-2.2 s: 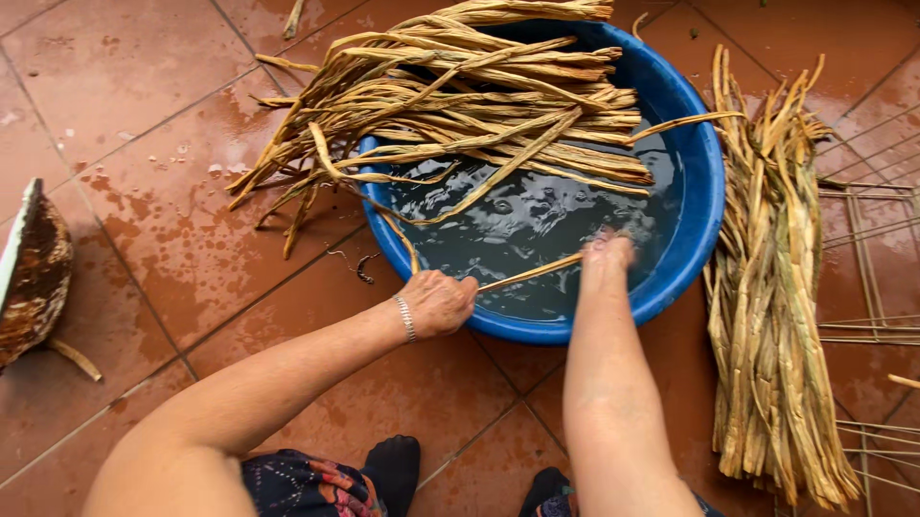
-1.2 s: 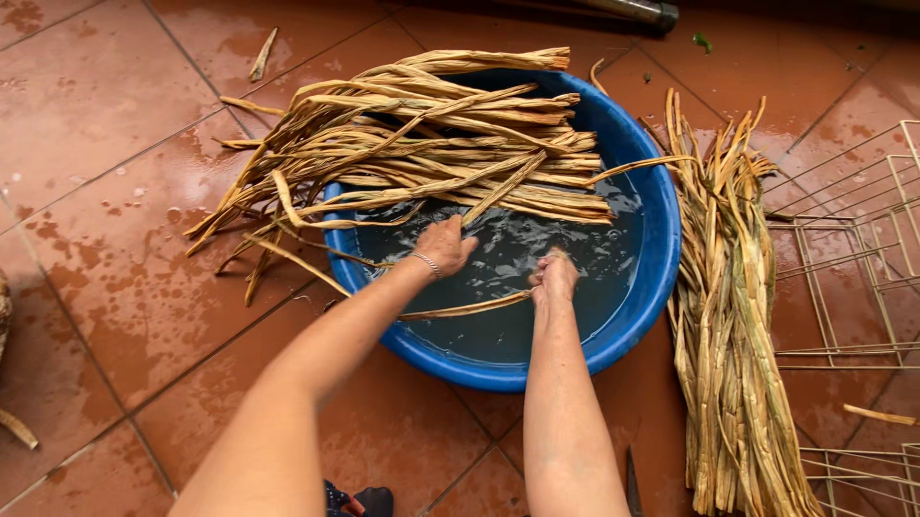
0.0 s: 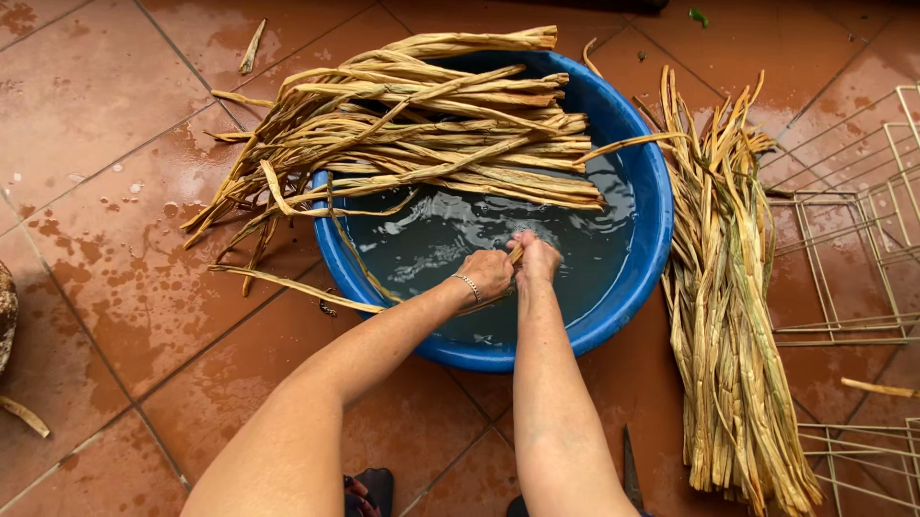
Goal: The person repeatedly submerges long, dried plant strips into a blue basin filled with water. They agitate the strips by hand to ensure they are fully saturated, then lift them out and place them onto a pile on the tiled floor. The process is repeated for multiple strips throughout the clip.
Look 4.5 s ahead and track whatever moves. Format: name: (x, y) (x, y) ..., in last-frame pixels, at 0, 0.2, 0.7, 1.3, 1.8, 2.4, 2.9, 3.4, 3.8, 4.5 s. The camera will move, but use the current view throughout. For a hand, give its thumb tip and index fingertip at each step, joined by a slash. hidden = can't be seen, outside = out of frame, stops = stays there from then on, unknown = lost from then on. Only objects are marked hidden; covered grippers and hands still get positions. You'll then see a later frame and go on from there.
bunch of long dried plant strips: (385, 299) (393, 310) (434, 311) (425, 282) (442, 288) (438, 312) (455, 323) (414, 303) (446, 305) (420, 274)
left hand: (509, 263)/(502, 274) (505, 291)/(496, 296) (387, 343)/(376, 340) (310, 291)/(305, 292) (421, 181)/(428, 160) (447, 291)/(453, 278) (524, 244)/(519, 252) (518, 291)/(505, 299) (438, 329)/(424, 329) (239, 259)/(256, 236)
right hand: (526, 235)/(522, 237) (540, 239)/(542, 237) (576, 237)/(575, 244) (562, 232)/(558, 235) (595, 232)/(575, 235) (537, 220)/(532, 222) (526, 228)/(519, 234) (559, 236)/(553, 240) (591, 244)/(579, 248) (588, 237)/(575, 243)

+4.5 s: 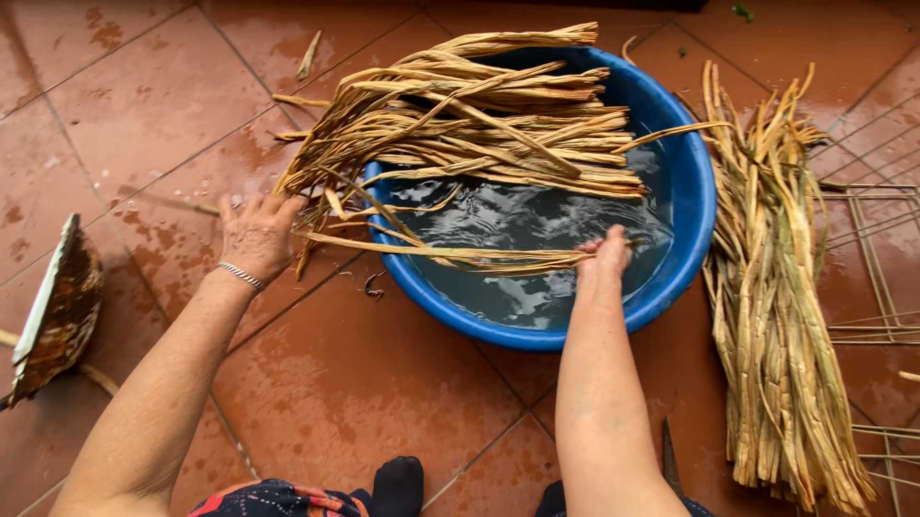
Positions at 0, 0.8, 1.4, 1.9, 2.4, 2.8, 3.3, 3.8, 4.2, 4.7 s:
bunch of long dried plant strips: (453, 257) (492, 279) (500, 299) (496, 267) (460, 271) (450, 275) (447, 261) (452, 282) (486, 298) (490, 304)
left hand: (289, 228)/(304, 208) (508, 244)/(506, 246) (567, 225)/(558, 238) (497, 291)/(489, 291) (384, 327)/(369, 330) (278, 363)/(270, 361) (142, 346)/(156, 334) (217, 234)/(234, 214) (546, 224)/(548, 197) (532, 222)/(529, 220)
right hand: (622, 222)/(609, 228) (587, 203)/(583, 208) (570, 210)/(565, 214) (628, 235)/(624, 232) (633, 236)/(629, 230) (627, 233)/(622, 229) (635, 224)/(626, 226) (579, 222)/(589, 226) (578, 212)/(586, 217) (568, 212)/(572, 218)

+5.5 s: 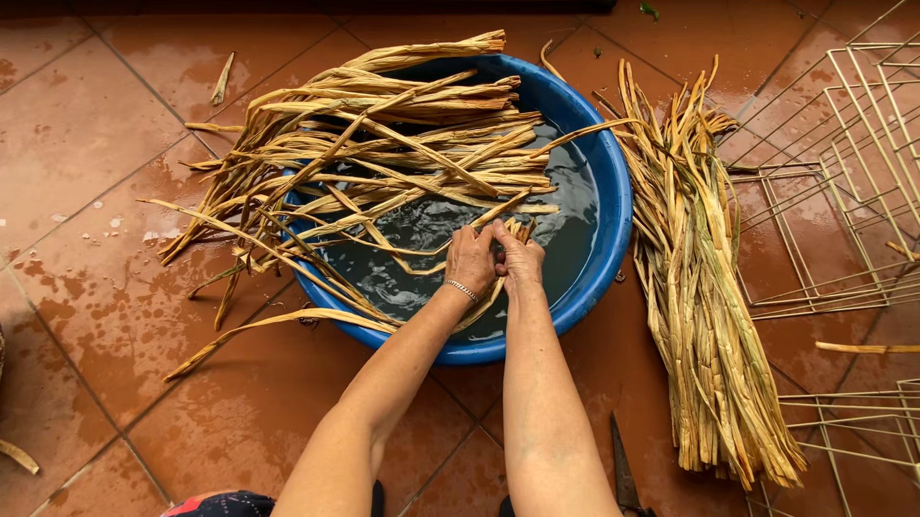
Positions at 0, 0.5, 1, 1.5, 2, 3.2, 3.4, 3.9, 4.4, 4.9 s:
bunch of long dried plant strips: (395, 325) (394, 328) (405, 302) (412, 302) (402, 311) (421, 332) (437, 335) (432, 328) (397, 326) (433, 337)
left hand: (489, 251)/(492, 231) (501, 243)/(496, 251) (486, 303)/(484, 301) (416, 339)/(405, 340) (298, 391)/(284, 397) (471, 258)/(469, 259) (489, 258)/(487, 267) (454, 262)/(452, 268) (490, 257)/(486, 271) (481, 250)/(477, 269)
right hand: (498, 224)/(504, 230) (504, 230)/(502, 229) (537, 240)/(535, 243) (558, 235)/(549, 242) (567, 235)/(565, 246) (483, 242)/(484, 232) (489, 238)/(493, 237) (508, 224)/(505, 236) (497, 224)/(497, 232) (482, 237)/(485, 241)

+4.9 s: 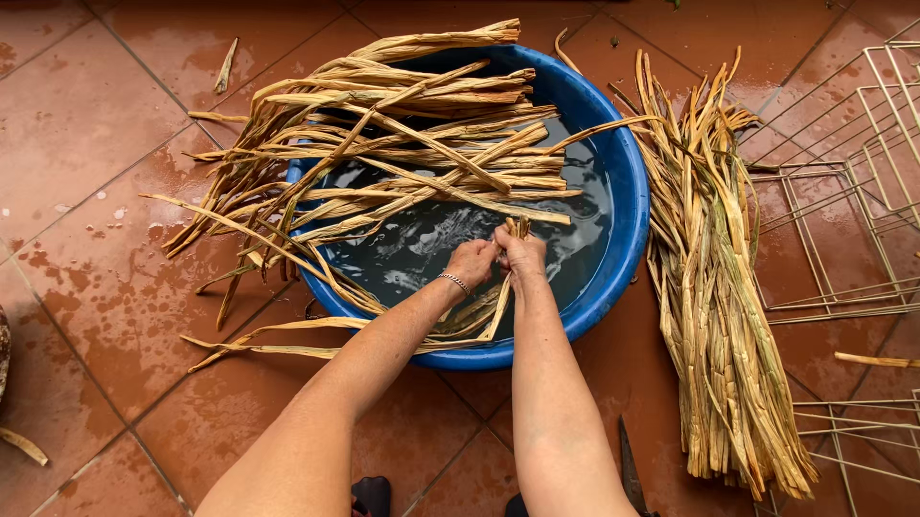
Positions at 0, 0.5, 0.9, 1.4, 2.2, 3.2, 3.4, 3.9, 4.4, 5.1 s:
bunch of long dried plant strips: (446, 333) (459, 304) (420, 319) (404, 310) (432, 316) (452, 326) (457, 328) (433, 296) (417, 300) (428, 307)
left hand: (496, 245)/(492, 264) (452, 302)/(437, 307) (367, 372)/(355, 373) (180, 392)/(180, 393) (438, 236)/(434, 219) (491, 242)/(493, 254) (509, 251)/(507, 259) (419, 334)/(412, 330) (213, 352)/(213, 352) (321, 251)/(321, 247)
right hand: (497, 230)/(501, 235) (558, 227)/(559, 229) (558, 231)/(562, 232) (568, 235)/(574, 237) (503, 222)/(507, 222) (498, 234)/(507, 232) (515, 229)/(520, 228) (566, 235)/(566, 237) (588, 221)/(576, 235) (531, 219)/(537, 220)

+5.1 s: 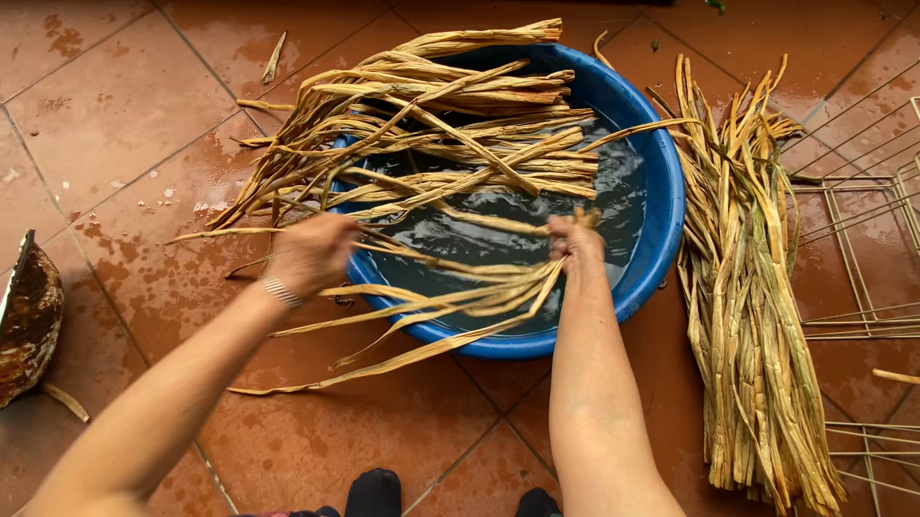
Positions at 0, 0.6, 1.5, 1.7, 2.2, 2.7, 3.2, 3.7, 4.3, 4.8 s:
bunch of long dried plant strips: (446, 299) (481, 315) (501, 292) (476, 299) (448, 315) (459, 317) (469, 303) (531, 258) (587, 247) (511, 260)
left hand: (350, 234)/(350, 230) (529, 229)/(520, 238) (501, 311)/(494, 307) (458, 335)/(448, 332) (343, 405)/(329, 405) (207, 454)/(195, 454) (47, 420)/(52, 400) (458, 294)/(439, 202) (520, 307)/(506, 236) (466, 281)/(468, 267)
right hand: (552, 217)/(558, 218) (534, 224)/(534, 227) (588, 233)/(586, 236) (589, 234)/(587, 234) (597, 236)/(592, 235) (628, 222)/(615, 224) (619, 230)/(619, 233) (711, 139)/(682, 152) (823, 127)/(819, 136) (578, 187)/(581, 166)

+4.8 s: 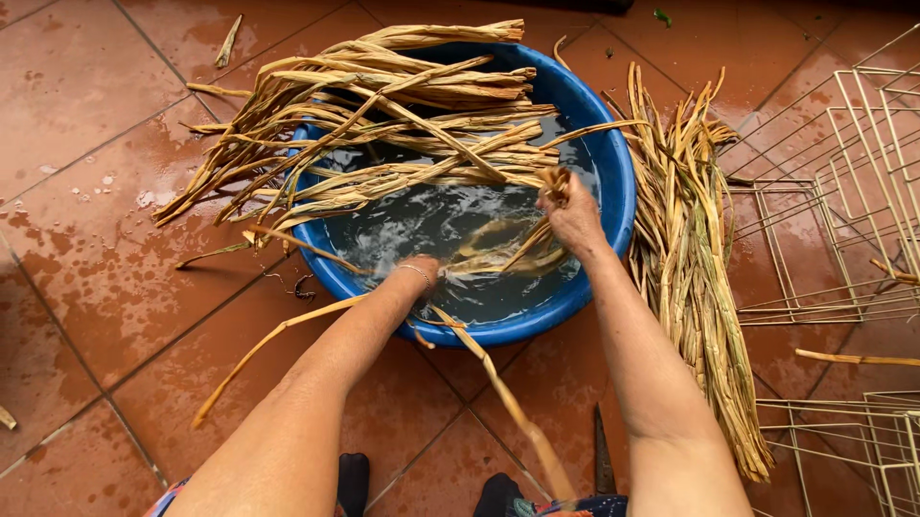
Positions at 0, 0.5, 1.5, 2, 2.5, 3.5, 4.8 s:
bunch of long dried plant strips: (474, 263) (486, 168) (474, 260) (591, 152) (851, 107) outside hidden
single long dried plant strip: hidden hidden hidden hidden hidden (395, 177) (387, 199)
left hand: (429, 284)/(432, 269) (443, 133)/(431, 124) (411, 265)/(412, 254) (476, 152)/(468, 149) outside (421, 299)/(430, 287) (435, 198)/(438, 186)
right hand: (539, 193)/(542, 174) (610, 122)/(606, 125) (557, 210)/(575, 199) (836, 123)/(843, 121) outside (701, 427)/(722, 413) (579, 203)/(575, 200)

